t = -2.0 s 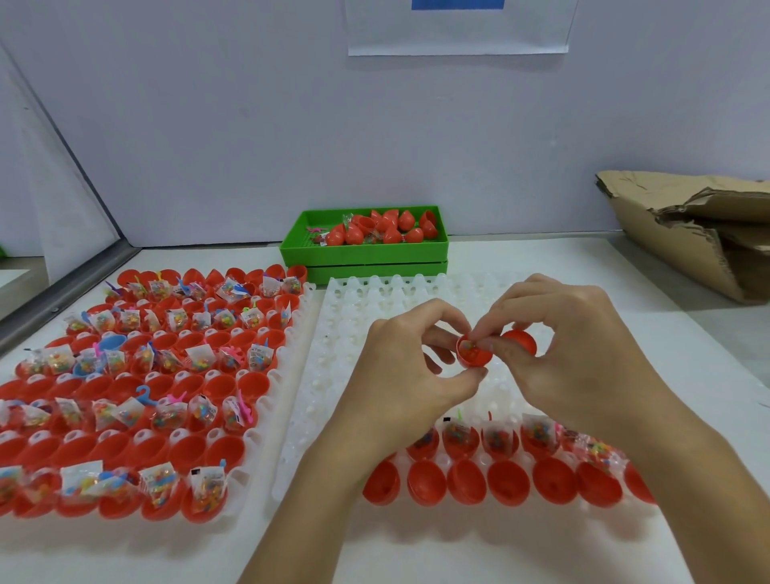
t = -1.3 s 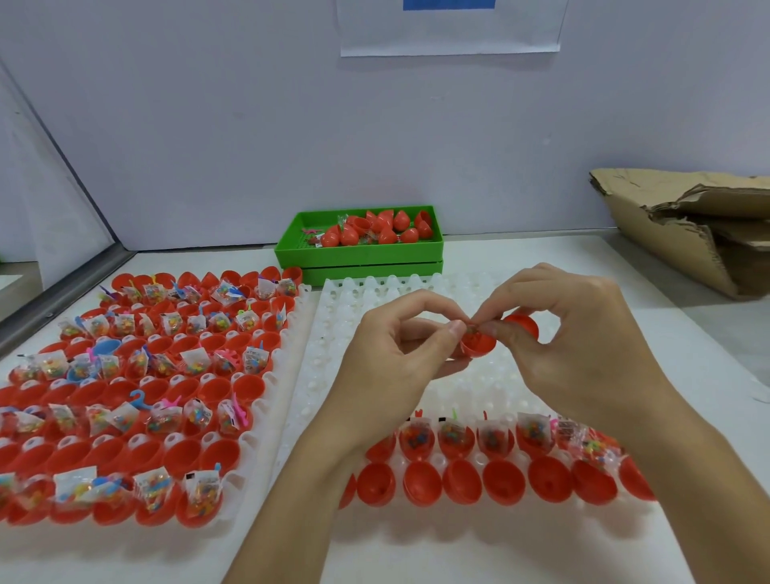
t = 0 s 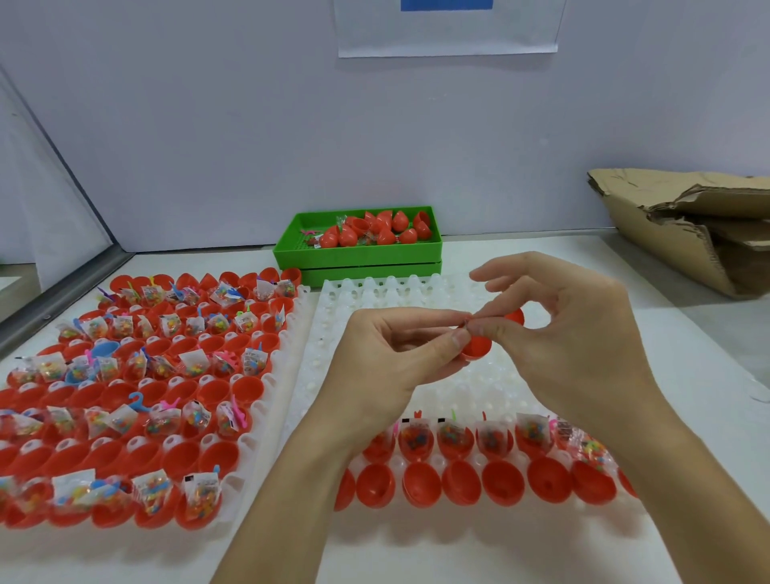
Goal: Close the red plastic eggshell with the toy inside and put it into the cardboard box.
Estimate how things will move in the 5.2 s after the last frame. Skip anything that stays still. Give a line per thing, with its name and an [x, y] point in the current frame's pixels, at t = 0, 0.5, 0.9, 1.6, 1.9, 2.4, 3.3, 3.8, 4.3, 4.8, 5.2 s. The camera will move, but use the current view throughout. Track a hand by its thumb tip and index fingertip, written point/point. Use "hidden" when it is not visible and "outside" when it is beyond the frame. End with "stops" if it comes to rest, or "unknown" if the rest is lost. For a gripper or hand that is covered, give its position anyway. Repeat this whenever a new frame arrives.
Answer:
red plastic eggshell with toy packet: [488, 334] [465, 321] [481, 321] [474, 314] [471, 308] [466, 311] [456, 305] [456, 304] [455, 306] [454, 308] [451, 315]
left hand: [463, 336]/[473, 315] [464, 327]/[461, 311] [479, 350]/[478, 314] [470, 331]/[469, 303] [464, 327]/[461, 304] [458, 328]/[453, 309] [456, 324]/[441, 276] [457, 318]/[448, 293] [457, 316]/[448, 284] [459, 323]/[457, 279] [453, 327]/[457, 285]
right hand: [464, 318]/[468, 274] [448, 323]/[450, 280] [464, 308]/[462, 281] [457, 306]/[471, 283] [480, 277]/[480, 258] [488, 290]/[473, 283] [463, 308]/[462, 282] [463, 305]/[465, 281] [463, 312]/[470, 290] [459, 313]/[461, 286] [458, 322]/[462, 301]

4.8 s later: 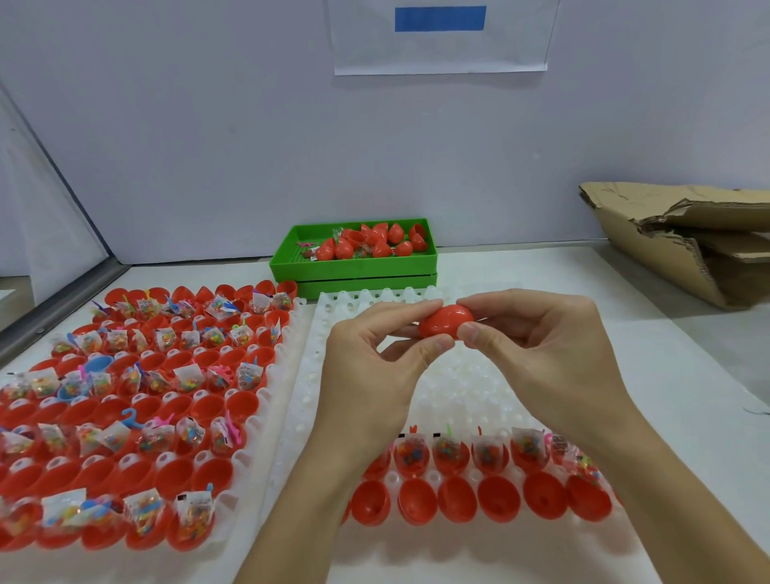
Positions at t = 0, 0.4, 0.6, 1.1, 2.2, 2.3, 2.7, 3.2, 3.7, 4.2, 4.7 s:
red plastic eggshell with toy packet: [448, 323] [445, 330] [446, 331] [445, 328] [441, 332] [442, 333] [443, 333] [442, 339] [442, 327] [440, 342] [437, 335]
left hand: [453, 338]/[451, 295] [447, 342]/[450, 300] [446, 344]/[450, 302] [449, 331]/[452, 298] [446, 342]/[455, 296] [445, 345]/[460, 300] [445, 347]/[454, 307] [431, 346]/[447, 309] [464, 336]/[464, 314] [439, 359]/[449, 328] [442, 346]/[460, 317]
right hand: [453, 328]/[455, 301] [453, 336]/[455, 316] [450, 334]/[456, 319] [455, 328]/[455, 313] [449, 327]/[448, 324] [454, 326]/[451, 318] [455, 330]/[450, 321] [446, 338]/[444, 333] [454, 326]/[447, 306] [446, 345]/[446, 333] [447, 338]/[438, 325]

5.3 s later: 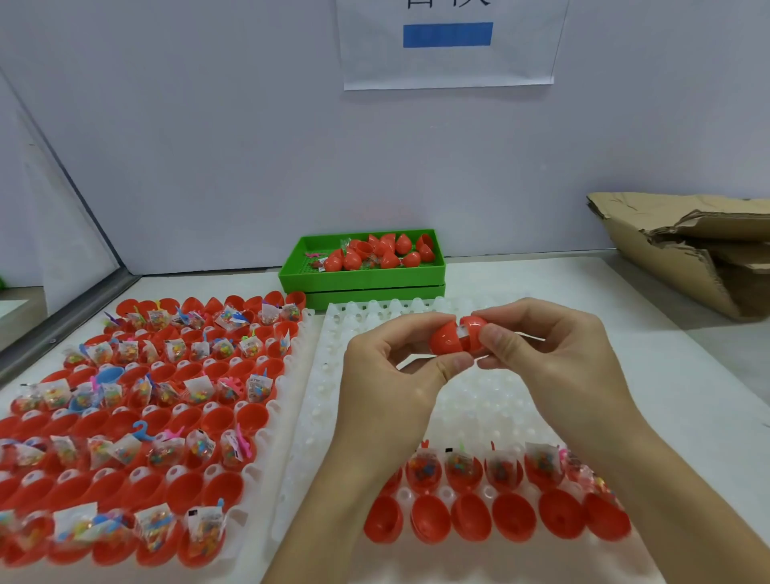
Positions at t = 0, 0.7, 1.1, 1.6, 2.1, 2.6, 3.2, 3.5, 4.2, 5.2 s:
red plastic eggshell with toy packet: [458, 337] [454, 346] [453, 352] [441, 346] [450, 346] [461, 337] [458, 338] [471, 329] [475, 347] [457, 345]
left hand: [471, 356]/[461, 318] [459, 364]/[461, 321] [449, 363]/[461, 323] [439, 355]/[455, 322] [453, 360]/[460, 322] [512, 348]/[492, 304] [511, 353]/[478, 299] [488, 349]/[480, 311] [458, 370]/[482, 321] [513, 337]/[483, 321]
right hand: [479, 323]/[471, 316] [462, 343]/[466, 337] [459, 349]/[462, 347] [451, 349]/[449, 342] [422, 363]/[425, 340] [457, 331]/[436, 313] [454, 338]/[435, 318] [498, 298]/[444, 323] [482, 315]/[434, 337] [473, 354]/[439, 348]

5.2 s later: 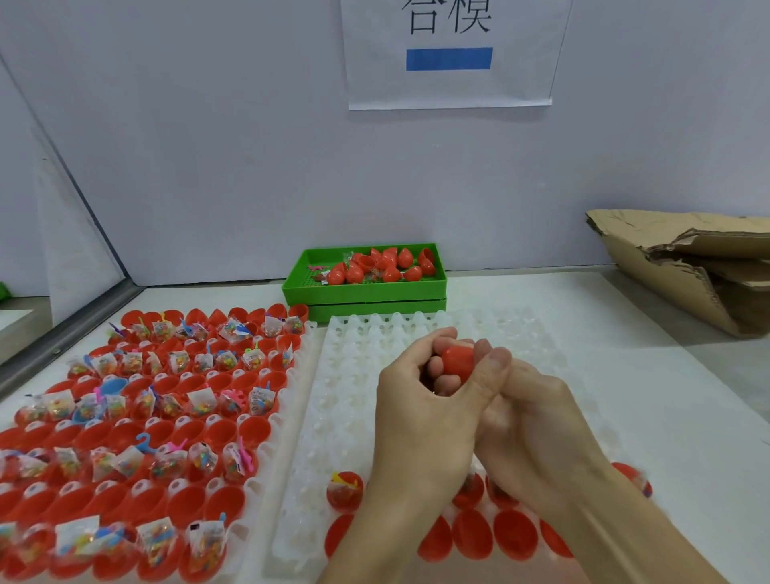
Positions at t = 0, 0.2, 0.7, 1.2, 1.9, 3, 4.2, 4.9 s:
red plastic eggshell with toy packet: [458, 361] [459, 361] [473, 351] [440, 322] [462, 337] [470, 356] [457, 350] [454, 369]
left hand: [514, 354]/[484, 337] [518, 356]/[474, 326] [484, 374]/[483, 334] [461, 334]/[450, 310] [469, 327]/[479, 334] [489, 389]/[473, 310] [462, 369]/[460, 342] [445, 384]/[461, 352]
right hand: [474, 371]/[442, 364] [479, 371]/[443, 361] [495, 301]/[421, 343] [495, 312]/[442, 343] [462, 361]/[463, 300] [483, 337]/[436, 342] [488, 340]/[457, 340] [466, 366]/[455, 368]

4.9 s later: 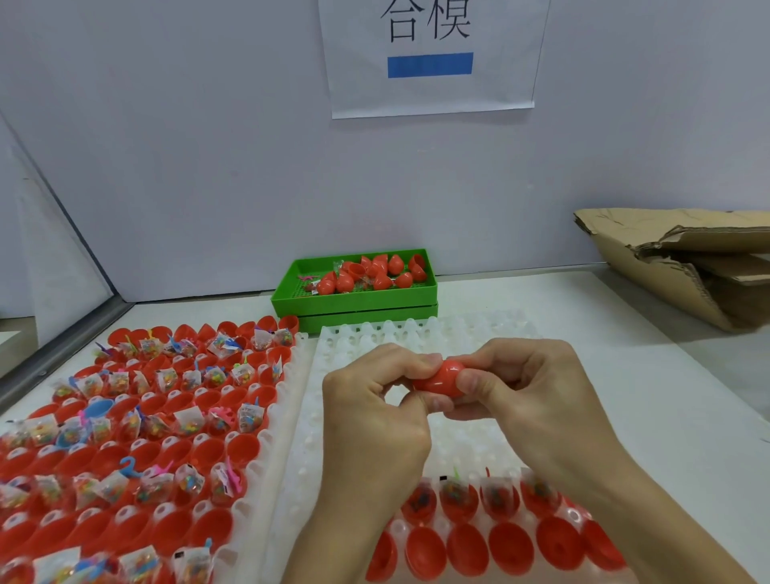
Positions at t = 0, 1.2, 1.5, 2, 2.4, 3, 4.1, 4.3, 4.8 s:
red plastic eggshell with toy packet: [443, 378] [441, 361] [442, 367] [463, 352] [431, 348] [430, 342] [581, 214] [606, 200] [681, 214]
left hand: [434, 394]/[448, 361] [470, 364]/[454, 320] [452, 373]/[447, 331] [431, 336]/[451, 344] [437, 346]/[427, 336] [441, 347]/[437, 328] [444, 354]/[429, 318] [443, 356]/[429, 321] [413, 344]/[427, 331]
right hand: [456, 374]/[444, 377] [455, 336]/[413, 350] [452, 344]/[417, 348] [442, 373]/[449, 312] [452, 368]/[452, 308] [463, 339]/[447, 345] [580, 214]/[576, 218] [608, 201]/[608, 202] [565, 225]/[563, 219]

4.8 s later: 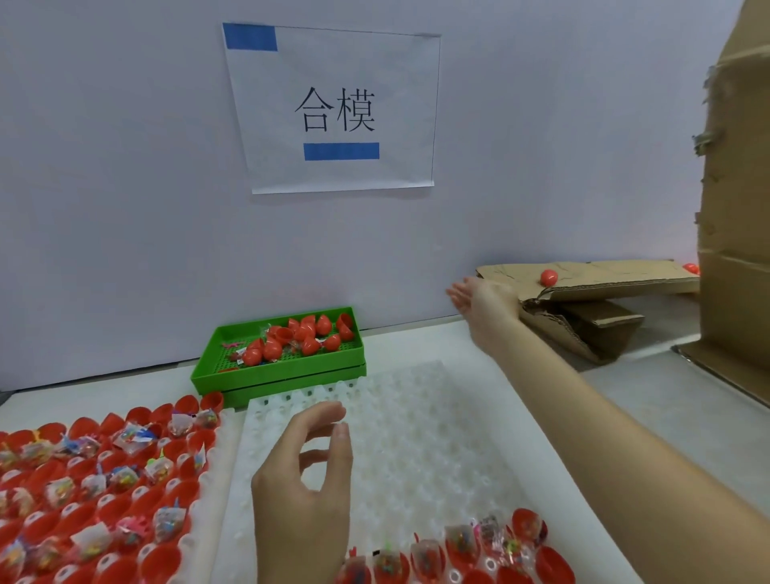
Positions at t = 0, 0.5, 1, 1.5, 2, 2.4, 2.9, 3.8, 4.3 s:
red plastic eggshell with yellow toy: outside outside outside outside outside outside outside outside [338, 490]
left hand: [339, 423]/[351, 410] [285, 424]/[312, 425] [301, 433]/[323, 438] [294, 435]/[316, 441] [288, 433]/[309, 438] [296, 429]/[318, 445] [257, 452]/[278, 455] [235, 451]/[259, 449] [287, 451]/[310, 458]
right hand: [467, 287]/[465, 282] [478, 365]/[459, 361] [455, 382]/[433, 384] [447, 394]/[428, 398] [426, 403]/[408, 397] [404, 433]/[382, 421] [310, 547]/[276, 534] outside/[219, 556] [339, 479]/[336, 461]

